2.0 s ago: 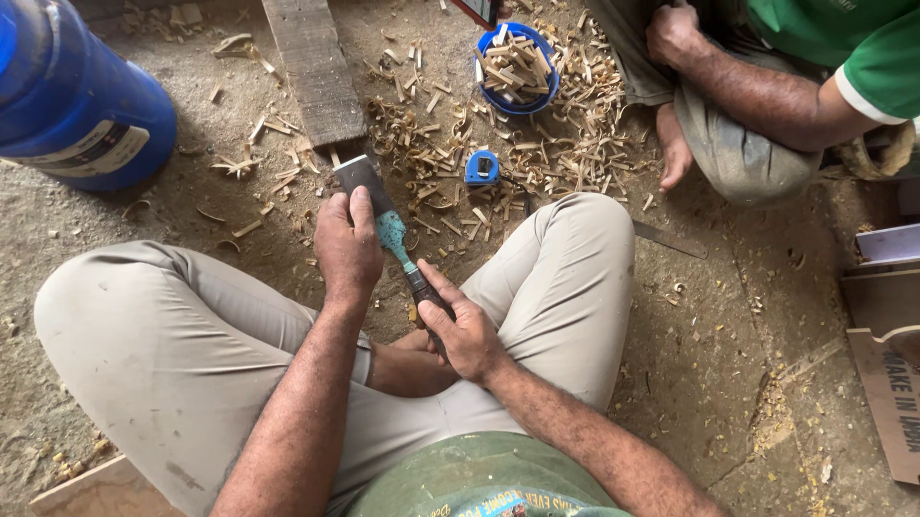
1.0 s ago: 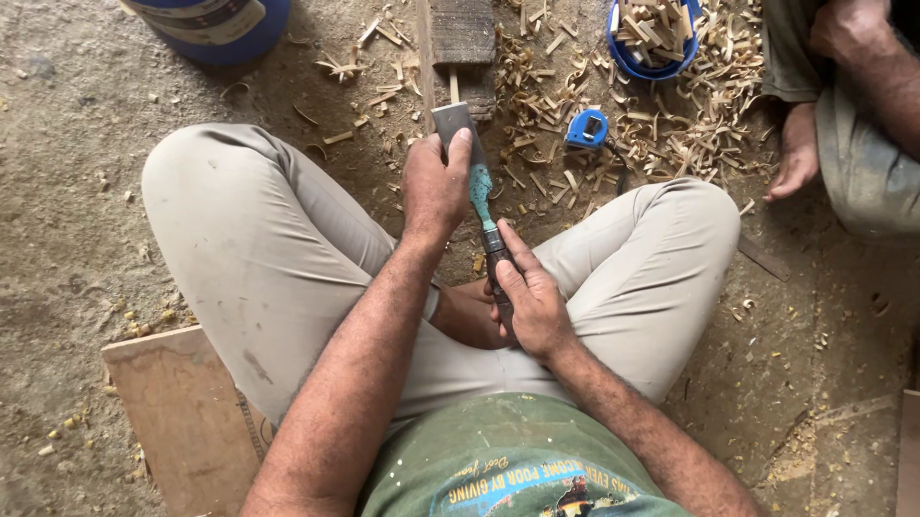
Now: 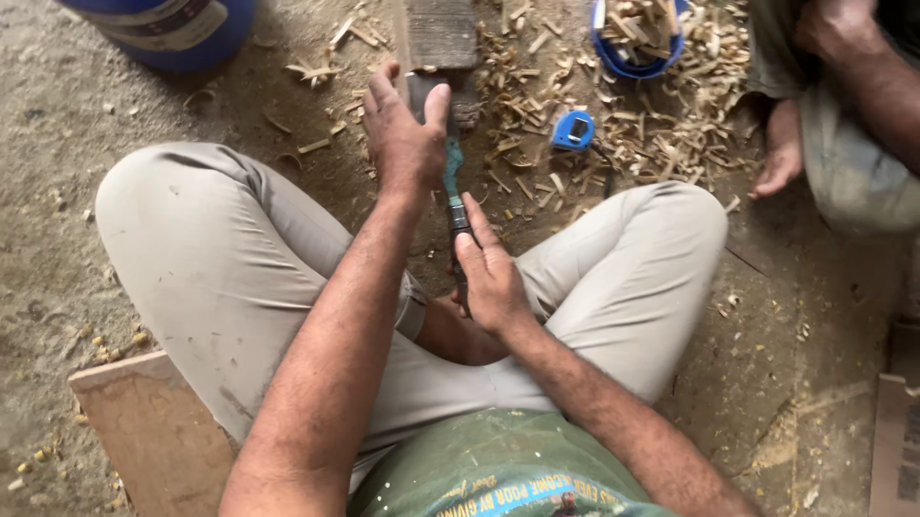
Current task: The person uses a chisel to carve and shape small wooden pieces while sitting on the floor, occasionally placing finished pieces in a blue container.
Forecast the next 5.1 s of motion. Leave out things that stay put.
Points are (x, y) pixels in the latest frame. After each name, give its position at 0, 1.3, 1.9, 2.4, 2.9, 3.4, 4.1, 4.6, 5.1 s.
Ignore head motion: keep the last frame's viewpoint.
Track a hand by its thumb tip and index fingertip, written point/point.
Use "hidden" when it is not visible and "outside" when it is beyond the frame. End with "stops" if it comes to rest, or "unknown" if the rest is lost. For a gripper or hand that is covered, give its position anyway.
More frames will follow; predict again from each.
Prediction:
wide chisel with teal neck and dark handle: (451, 178) (467, 214) (464, 192) (456, 164) (443, 218) (538, 193) (534, 184) (525, 183) (521, 180)
small pale wooden stick: (437, 81) (437, 81) (437, 81) (437, 81) (437, 81) (436, 89) (454, 83) (456, 63) (449, 66)
left hand: (442, 92)/(392, 64) (468, 127)/(400, 105) (470, 100)/(378, 68) (464, 68)/(375, 32) (433, 113)/(346, 85) (438, 66)/(440, 64) (409, 52)/(400, 42) (459, 77)/(455, 55) (448, 83)/(443, 70)
right hand: (463, 243)/(470, 200) (490, 278)/(489, 231) (479, 253)/(482, 211) (465, 223)/(469, 181) (473, 277)/(470, 231) (543, 256)/(552, 216) (540, 247)/(547, 208) (533, 243)/(539, 204) (528, 239)/(535, 200)

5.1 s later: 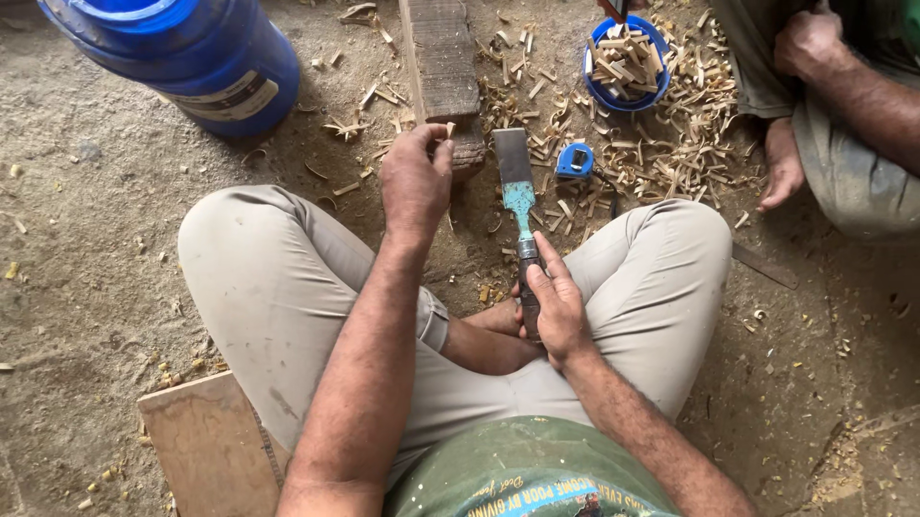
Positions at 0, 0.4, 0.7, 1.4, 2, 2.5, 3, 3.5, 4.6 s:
wide chisel with teal neck and dark handle: (522, 218) (520, 218) (520, 218) (479, 242) (473, 226) (466, 220) (482, 243) (472, 233) (526, 208)
left hand: (449, 145)/(444, 134) (446, 141)/(437, 146) (445, 130)/(436, 136) (479, 164)/(404, 149) (472, 129)/(380, 120) (458, 123)/(386, 114) (475, 160)/(412, 155) (469, 143)/(385, 130) (457, 140)/(429, 121)
right hand: (533, 270)/(537, 235) (533, 271)/(536, 236) (532, 271)/(535, 236) (500, 296)/(497, 258) (489, 264)/(487, 229) (487, 269)/(483, 230) (500, 290)/(497, 253) (489, 277)/(486, 244) (540, 266)/(545, 226)

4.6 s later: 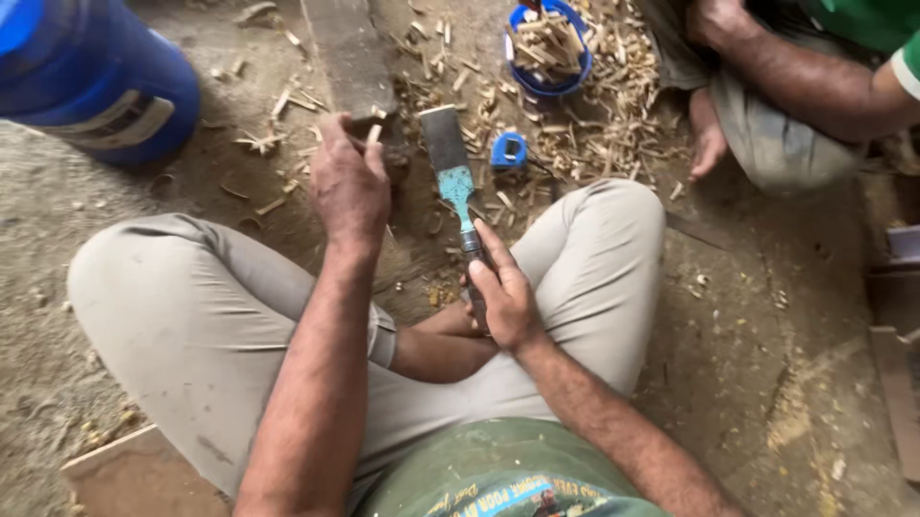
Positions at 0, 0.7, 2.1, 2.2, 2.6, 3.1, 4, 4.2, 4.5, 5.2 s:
wide chisel with teal neck and dark handle: (461, 207) (478, 192) (420, 242) (420, 241) (420, 252) (417, 232) (418, 251) (415, 246) (452, 218) (478, 205)
small pale wooden stick: (374, 135) (359, 133) (372, 133) (372, 133) (372, 133) (372, 133) (372, 133) (372, 133) (372, 133) (401, 184)
left hand: (384, 140)/(352, 120) (376, 148)/(371, 137) (414, 157)/(340, 139) (414, 156)/(335, 133) (411, 152)/(340, 127) (415, 138)/(323, 115) (338, 110)/(287, 98) (372, 150)/(308, 147) (324, 155)/(317, 144) (356, 192)/(355, 187)
right hand: (480, 266)/(484, 224) (479, 247)/(492, 206) (448, 288)/(443, 252) (445, 288)/(439, 252) (445, 289)/(437, 254) (438, 276)/(432, 240) (447, 292)/(438, 254) (444, 291)/(435, 254) (476, 261)/(468, 229) (498, 241)/(495, 214)

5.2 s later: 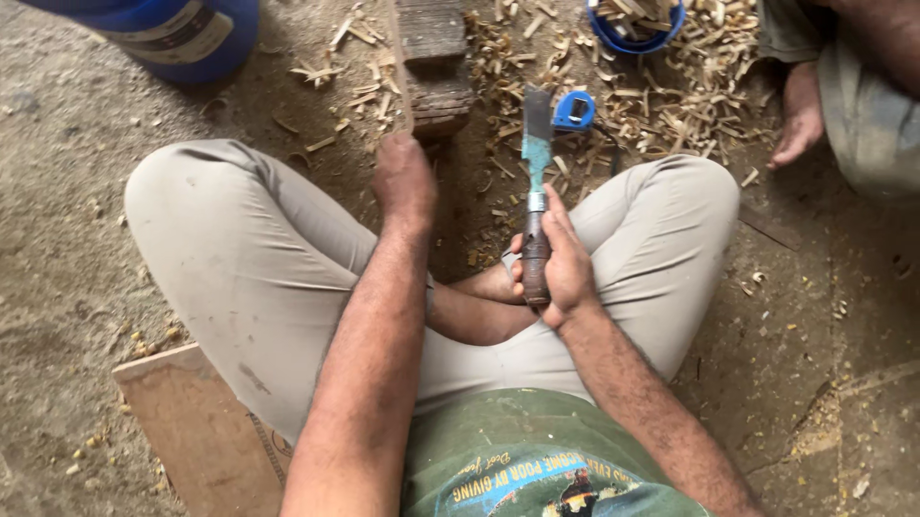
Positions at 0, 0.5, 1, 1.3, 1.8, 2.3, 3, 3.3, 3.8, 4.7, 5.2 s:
wide chisel with teal neck and dark handle: (536, 175) (543, 175) (565, 179) (579, 175) (572, 179) (557, 179) (546, 174) (547, 170) (541, 164) (531, 163) (520, 157)
small pale wooden stick: (458, 148) (469, 179) (517, 242) (526, 247) (529, 258) (527, 259) (523, 259) (517, 239) (507, 206) (427, 153) (423, 86)
left hand: (408, 154)/(407, 148) (453, 189)/(446, 189) (509, 244)/(506, 235) (512, 254)/(505, 248) (516, 269)/(508, 256) (517, 267)/(511, 257) (509, 250)/(513, 234) (509, 241)/(515, 223) (494, 223)/(492, 210) (438, 162)/(431, 161) (431, 94)/(420, 98)
right hand: (555, 214)/(553, 186) (545, 215)/(551, 185) (533, 232)/(569, 189) (537, 234)/(577, 185) (537, 237)/(575, 190) (529, 240)/(560, 190) (522, 242)/(550, 184) (524, 231)/(550, 181) (535, 215)/(553, 177) (513, 226)/(538, 175) (505, 222)/(528, 171)

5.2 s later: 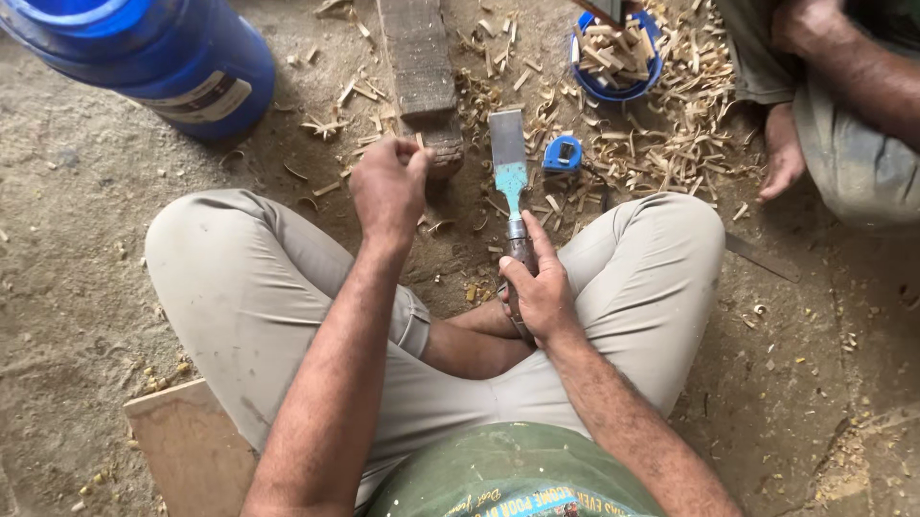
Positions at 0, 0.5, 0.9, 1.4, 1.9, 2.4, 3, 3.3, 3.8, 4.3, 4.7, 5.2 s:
wide chisel with teal neck and dark handle: (513, 203) (506, 212) (459, 253) (454, 247) (445, 223) (461, 256) (457, 250) (456, 239) (459, 226) (511, 222) (509, 221) (471, 253)
left hand: (427, 150)/(417, 153) (411, 133)/(394, 136) (450, 171)/(388, 156) (453, 161)/(373, 142) (447, 127)/(373, 107) (407, 116)/(396, 117) (453, 173)/(380, 154) (452, 157)/(366, 137) (416, 132)/(353, 121) (429, 144)/(420, 152) (435, 145)/(423, 150) (453, 167)/(388, 150)
right hand: (502, 264)/(523, 214) (505, 278)/(514, 238) (483, 306)/(482, 264) (475, 296)/(474, 258) (461, 269)/(462, 231) (488, 302)/(484, 262) (483, 300)/(480, 260) (477, 283)/(473, 247) (487, 272)/(480, 238) (533, 264)/(530, 234) (530, 264)/(526, 234) (503, 302)/(495, 262)

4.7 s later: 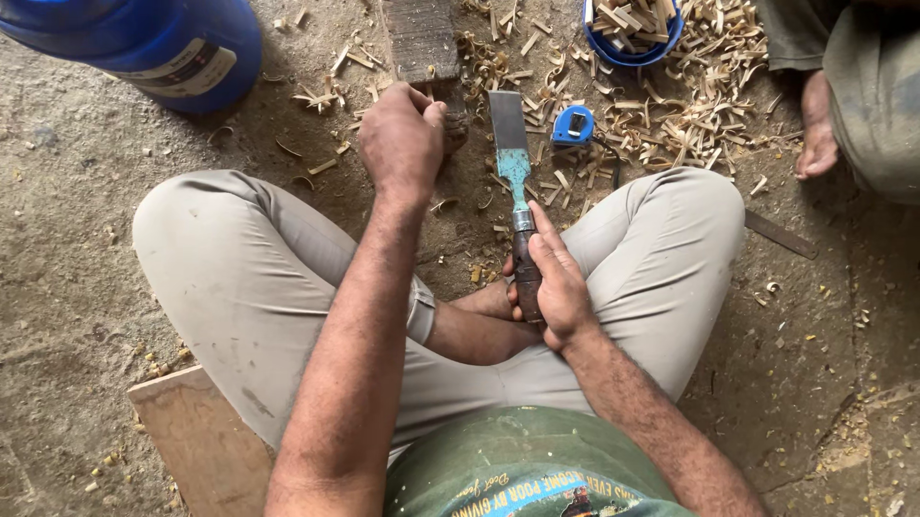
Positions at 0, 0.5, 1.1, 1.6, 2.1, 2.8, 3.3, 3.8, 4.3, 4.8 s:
wide chisel with teal neck and dark handle: (517, 191) (476, 225) (472, 223) (467, 200) (532, 196) (465, 214) (485, 200) (473, 230) (469, 204) (483, 193)
left hand: (439, 106)/(426, 111) (458, 131)/(388, 111) (474, 138)/(387, 107) (470, 109)/(379, 83) (422, 105)/(367, 95) (467, 124)/(364, 100) (451, 106)/(373, 87) (470, 144)/(381, 121) (467, 106)/(355, 77) (438, 100)/(347, 90)
right hand: (538, 239)/(535, 205) (508, 278)/(501, 235) (497, 276)/(492, 236) (487, 250)/(486, 212) (543, 251)/(544, 211) (484, 260)/(482, 222) (509, 251)/(501, 215) (495, 283)/(491, 242) (487, 252)/(486, 213) (503, 246)/(498, 208)

